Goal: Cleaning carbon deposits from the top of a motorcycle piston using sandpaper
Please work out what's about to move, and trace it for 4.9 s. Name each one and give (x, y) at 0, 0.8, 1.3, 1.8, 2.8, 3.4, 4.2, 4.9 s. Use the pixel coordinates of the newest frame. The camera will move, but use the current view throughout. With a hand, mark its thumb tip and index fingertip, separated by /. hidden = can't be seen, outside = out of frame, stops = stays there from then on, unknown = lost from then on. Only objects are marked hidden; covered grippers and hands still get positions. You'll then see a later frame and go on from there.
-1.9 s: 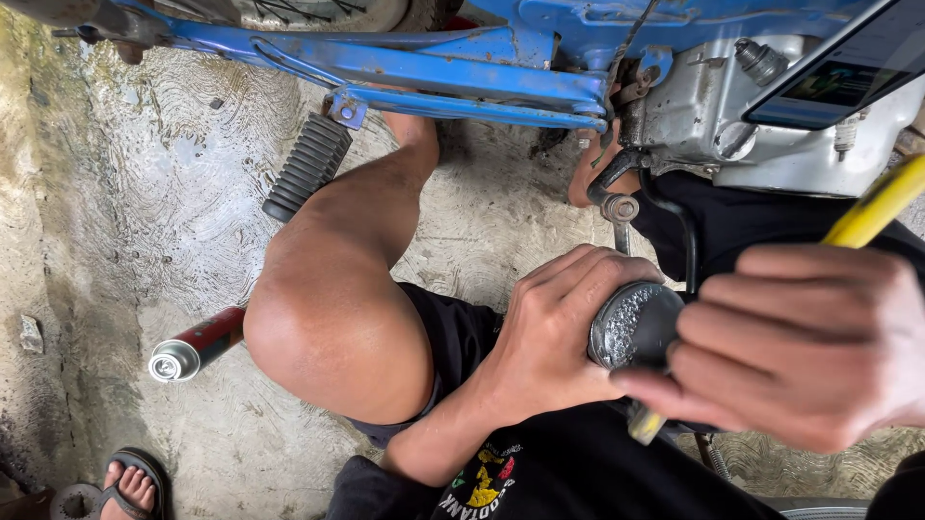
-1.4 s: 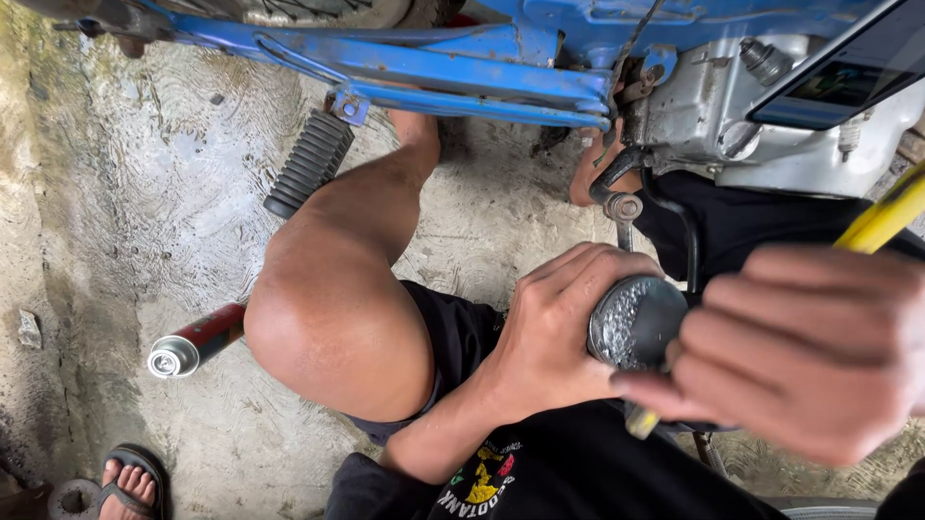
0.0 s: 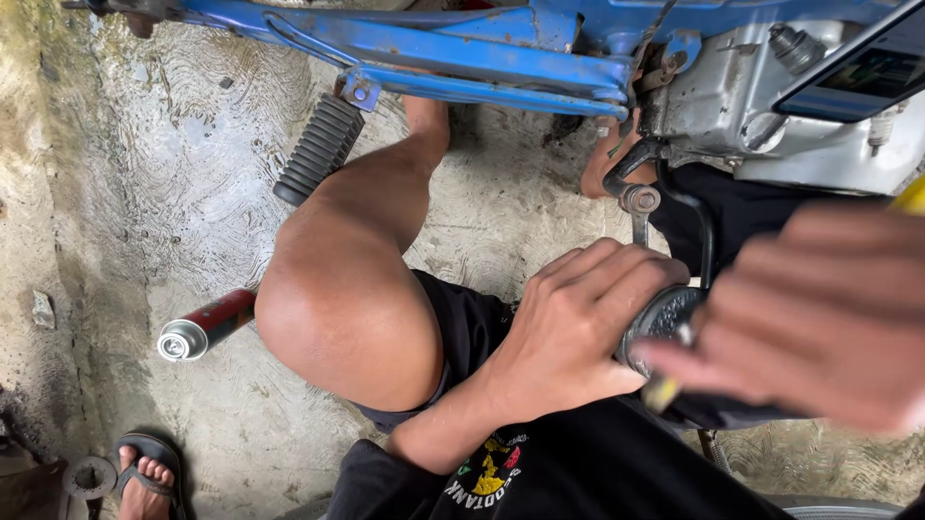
gray metal piston: (658, 324) (655, 326) (654, 321) (651, 320) (651, 319) (637, 331) stops
yellow utility knife: (802, 283) (800, 274) (807, 271) (800, 263) (806, 246) (805, 233) (802, 219) (792, 241)
left hand: (687, 349)/(676, 285) (683, 358)/(685, 287) (677, 353)/(681, 282) (679, 350)/(675, 279) (672, 340)/(673, 280) (667, 332)/(672, 276) (675, 324)/(667, 292) (658, 323)/(664, 284)
right hand: (649, 359)/(766, 328) (623, 357)/(747, 341) (620, 349)/(740, 338) (617, 338)/(732, 331) (622, 319)/(737, 316) (623, 308)/(733, 303) (635, 291)/(765, 299) (626, 314)/(745, 309)

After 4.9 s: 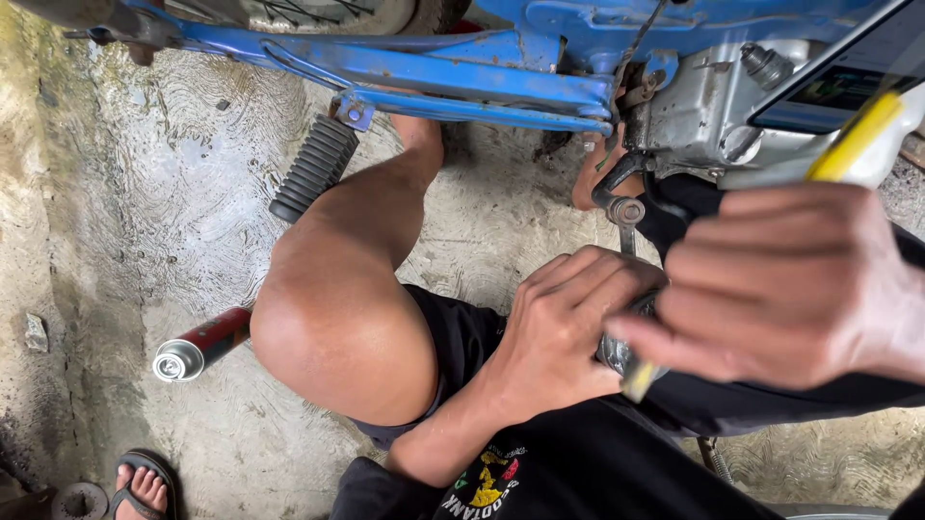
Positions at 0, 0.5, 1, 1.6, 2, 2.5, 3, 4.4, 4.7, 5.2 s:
yellow utility knife: (763, 246) (771, 234) (769, 247) (774, 249) (779, 233) (773, 225) (769, 235) (757, 256) (758, 250) (762, 277)
left hand: (644, 327)/(648, 290) (657, 333)/(652, 291) (652, 329)/(653, 286) (668, 336)/(652, 292) (658, 335)/(654, 291) (653, 336)/(651, 291) (662, 331)/(655, 289) (659, 332)/(657, 286) (650, 330)/(649, 291) (657, 354)/(657, 283)
right hand: (611, 319)/(724, 311) (612, 312)/(727, 307) (611, 316)/(727, 315) (613, 312)/(724, 316) (615, 312)/(712, 314) (619, 305)/(714, 312) (613, 313)/(712, 318) (607, 323)/(708, 324) (623, 326)/(725, 322) (606, 339)/(707, 338)

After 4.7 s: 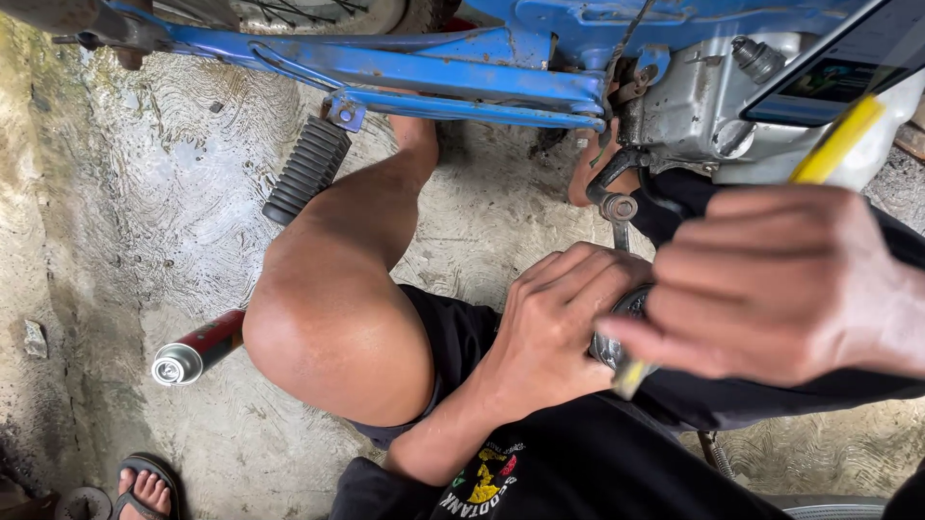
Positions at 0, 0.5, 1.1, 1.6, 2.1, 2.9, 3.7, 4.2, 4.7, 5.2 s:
yellow utility knife: (747, 247) (751, 273) (761, 228) (752, 253) (747, 254) (753, 249) (739, 265) (747, 242) (743, 253) (752, 242)
left hand: (643, 327)/(641, 289) (649, 352)/(649, 281) (641, 329)/(643, 288) (649, 328)/(647, 283) (651, 326)/(648, 284) (647, 324)/(649, 283) (635, 327)/(646, 284) (641, 321)/(643, 288) (639, 326)/(643, 287) (638, 330)/(640, 286)
right hand: (615, 324)/(716, 318) (598, 338)/(698, 335) (605, 297)/(712, 301) (605, 320)/(707, 321) (601, 319)/(702, 319) (599, 326)/(708, 319) (595, 334)/(707, 326) (596, 323)/(712, 310) (604, 334)/(701, 319) (596, 324)/(703, 320)

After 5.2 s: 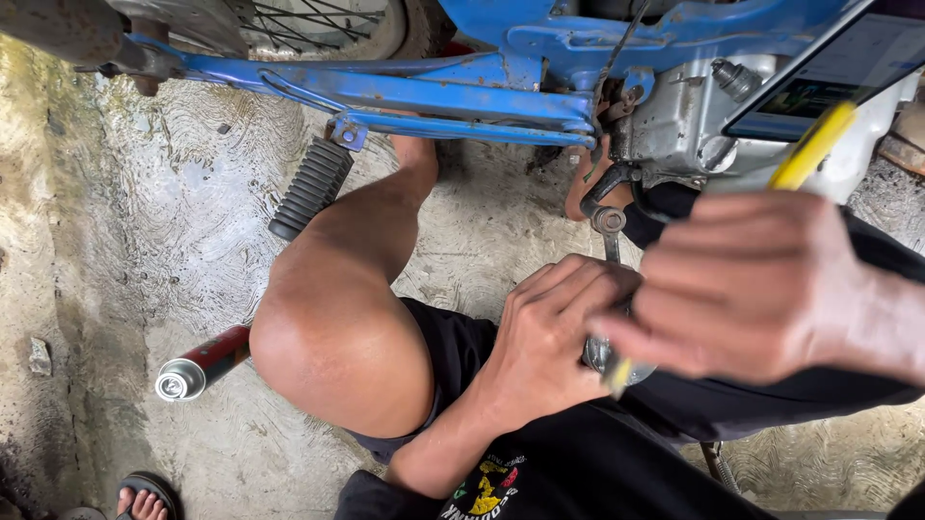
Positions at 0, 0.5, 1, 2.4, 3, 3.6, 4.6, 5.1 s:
gray metal piston: (607, 347) (618, 345) (611, 329) (619, 337) (620, 336) (613, 328) stops
yellow utility knife: (730, 248) (732, 232) (717, 260) (725, 222) (731, 217) (728, 258) (731, 231) (724, 238)
left hand: (629, 335)/(630, 294) (646, 340)/(624, 302) (627, 327)/(629, 296) (634, 325)/(618, 302) (641, 335)/(621, 302) (630, 331)/(633, 296) (636, 360)/(627, 304) (643, 374)/(633, 296)
right hand: (586, 329)/(688, 324) (596, 311)/(684, 316) (588, 323)/(689, 322) (586, 291)/(687, 289) (599, 306)/(695, 306) (588, 340)/(690, 325) (587, 362)/(687, 332) (575, 378)/(686, 341)

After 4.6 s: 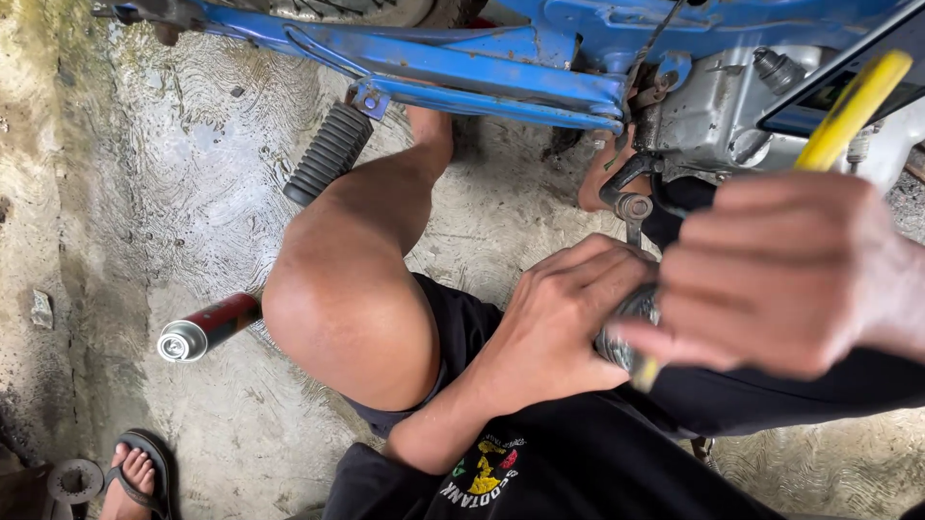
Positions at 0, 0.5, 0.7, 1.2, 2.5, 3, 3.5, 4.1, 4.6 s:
gray metal piston: (629, 318) (626, 317) (632, 311) (631, 318) (627, 305) (624, 319) (648, 332) (691, 314) (692, 311)
yellow utility knife: (770, 221) (764, 226) (765, 230) (771, 227) (774, 252) (760, 253) (778, 287) (810, 335) (807, 327)
left hand: (653, 350)/(647, 292) (662, 363)/(655, 285) (653, 356)/(650, 288) (664, 354)/(662, 276) (662, 330)/(651, 270) (666, 349)/(629, 248) (638, 382)/(601, 248) (365, 405)/(341, 378) (352, 276)/(336, 278)
right hand: (605, 347)/(711, 323) (594, 362)/(711, 332) (592, 366)/(710, 333) (600, 346)/(726, 314) (613, 354)/(717, 311) (625, 405)/(621, 249) (636, 409)/(641, 274) (693, 392)/(690, 245) (693, 399)/(687, 244)

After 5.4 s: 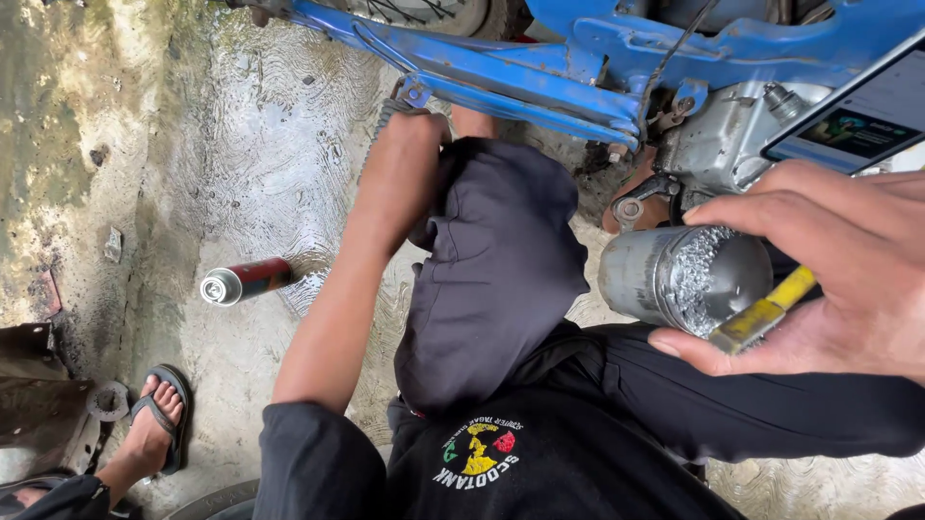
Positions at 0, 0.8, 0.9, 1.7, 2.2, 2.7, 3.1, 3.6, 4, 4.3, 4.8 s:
gray metal piston: (685, 277) (706, 247) (719, 229) (598, 241) (627, 268) (646, 298) (647, 313) (646, 329) (656, 271) (633, 292) (630, 300)
yellow utility knife: (785, 295) (832, 277) (875, 259) (691, 278) (721, 297) (731, 321) (797, 295) (817, 282) (800, 280) (792, 267) (798, 258)
left hand: (435, 155)/(439, 147) (708, 278)/(722, 153) (695, 267)/(722, 148) (623, 253)/(624, 183) (640, 276)/(643, 208) (658, 310)/(657, 246) (669, 322)/(666, 256) (663, 353)/(663, 286) (657, 307)/(688, 235) (652, 296)/(678, 253) (652, 315)/(672, 264)
right hand: (652, 349)/(700, 215) (787, 372)/(784, 155) (876, 300)/(834, 151) (640, 265)/(684, 245) (623, 384)/(686, 267) (648, 355)/(694, 291) (641, 323)/(760, 328) (628, 342)/(760, 350) (613, 304)/(727, 329) (623, 283)/(729, 314) (634, 271)/(752, 306)

